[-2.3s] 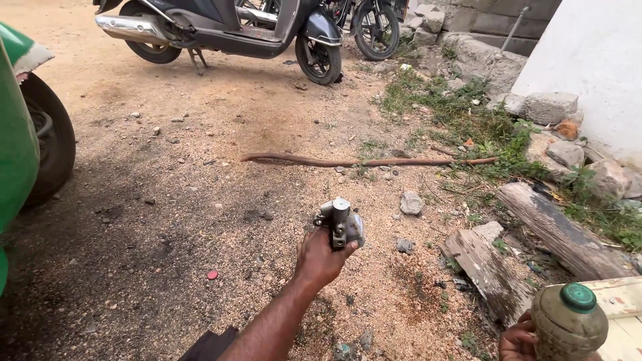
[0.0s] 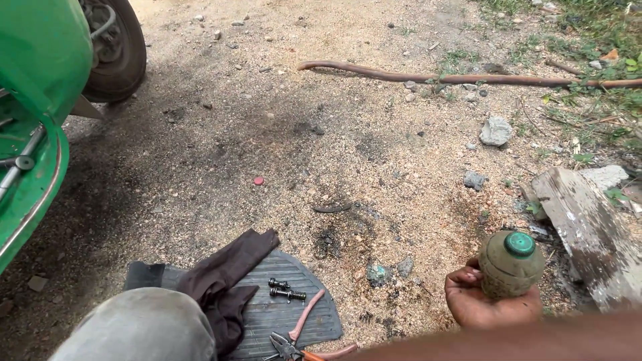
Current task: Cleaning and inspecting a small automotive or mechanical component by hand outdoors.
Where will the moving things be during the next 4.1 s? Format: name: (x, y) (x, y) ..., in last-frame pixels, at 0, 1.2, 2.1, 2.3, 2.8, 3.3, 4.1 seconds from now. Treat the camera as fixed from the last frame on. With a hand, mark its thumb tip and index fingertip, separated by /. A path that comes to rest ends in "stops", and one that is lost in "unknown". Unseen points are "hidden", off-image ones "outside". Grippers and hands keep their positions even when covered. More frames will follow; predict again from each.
dirty plastic bottle with green cap: (510, 266) (558, 231) (453, 295) (482, 299) (466, 309) (474, 301) (492, 297)
small metal piston with black seals: (278, 284) hidden (340, 244) (341, 251) (341, 245) (348, 251) (351, 249)
right hand: (523, 279)/(495, 252) (560, 230)/(555, 208) (384, 278)/(422, 256) (398, 284)/(432, 266) (401, 286)/(438, 264) (398, 292)/(447, 264) (409, 282)/(457, 258)

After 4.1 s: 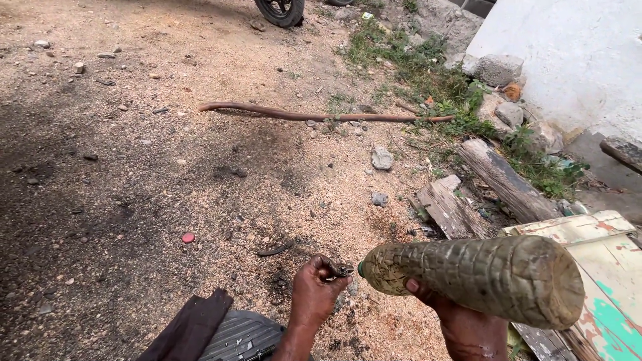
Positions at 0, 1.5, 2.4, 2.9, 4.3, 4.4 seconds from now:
dirty plastic bottle with green cap: (471, 276) (491, 281) (483, 273) (483, 275) (494, 277) (492, 277)
left hand: (350, 280)/(338, 272) (350, 280)/(342, 266) (356, 286)/(343, 274) (342, 282)/(333, 240) (334, 276)/(332, 237) (334, 277)/(332, 237)
right hand: (414, 283)/(438, 255) (424, 289)/(446, 264) (421, 289)/(436, 271) (422, 289)/(440, 270) stops

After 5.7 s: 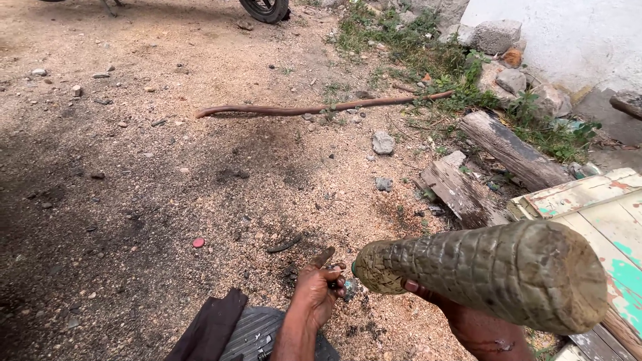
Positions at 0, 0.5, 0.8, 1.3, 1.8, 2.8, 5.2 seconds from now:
dirty plastic bottle with green cap: (480, 271) (479, 271) (484, 267) (490, 258) (483, 231) (413, 282) (369, 265)
small metal piston with black seals: (336, 283) (326, 282) (321, 277) (327, 274) (323, 258) (306, 243) (297, 204)
left hand: (336, 270)/(331, 251) (322, 267)/(325, 255) (325, 253)/(329, 258) (326, 264)/(329, 258) (330, 264)/(329, 243) (308, 255)/(319, 235) (303, 209)/(307, 216)
right hand: (409, 287)/(425, 258) (415, 282)/(432, 255) (412, 282)/(430, 255) (416, 275)/(434, 249) (437, 238)/(453, 212) (434, 279)/(413, 298) (396, 276)/(398, 261)

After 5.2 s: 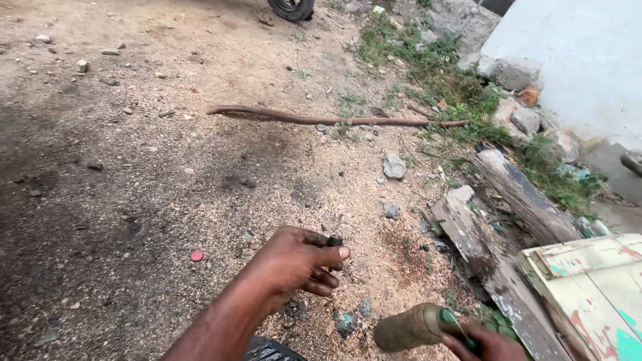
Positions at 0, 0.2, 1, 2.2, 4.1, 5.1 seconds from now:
dirty plastic bottle with green cap: (413, 327) (438, 310) stops
small metal piston with black seals: (335, 243) (331, 248) (337, 235) (381, 268) (361, 282) hidden
small green-handled screwdriver: hidden hidden hidden (380, 285) (350, 292) hidden
left hand: (344, 252)/(343, 256) (338, 261)/(335, 258) (343, 251)/(343, 236) (382, 280)/(391, 273) (364, 300)/(364, 287) unknown

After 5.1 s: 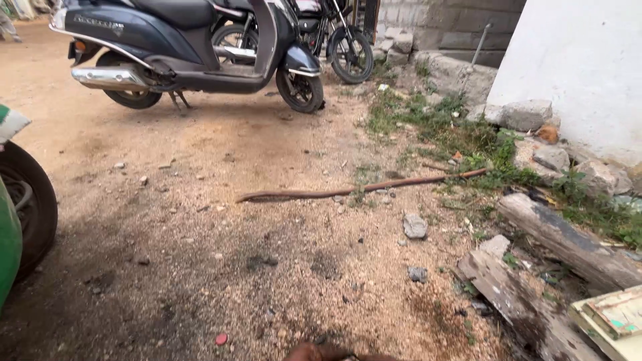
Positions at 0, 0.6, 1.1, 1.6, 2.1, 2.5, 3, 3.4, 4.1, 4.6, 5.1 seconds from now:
small metal piston with black seals: hidden hidden (348, 338) (353, 337) outside (353, 347) (355, 343) (361, 344) stops
small green-handled screwdriver: hidden hidden hidden (363, 349) (376, 354) (387, 358) outside outside outside stops

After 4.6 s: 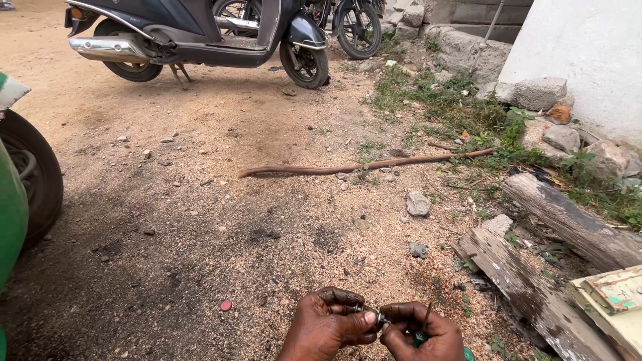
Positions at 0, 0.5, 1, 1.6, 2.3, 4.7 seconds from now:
left hand: (368, 311)/(361, 304) (370, 316)/(361, 307) (373, 319)/(366, 308) (366, 315)/(365, 302) (371, 321)/(369, 300) outside
right hand: (386, 325)/(387, 311) (383, 325)/(387, 318) (392, 330)/(393, 324) (388, 310)/(389, 313) (384, 323)/(394, 308) unknown

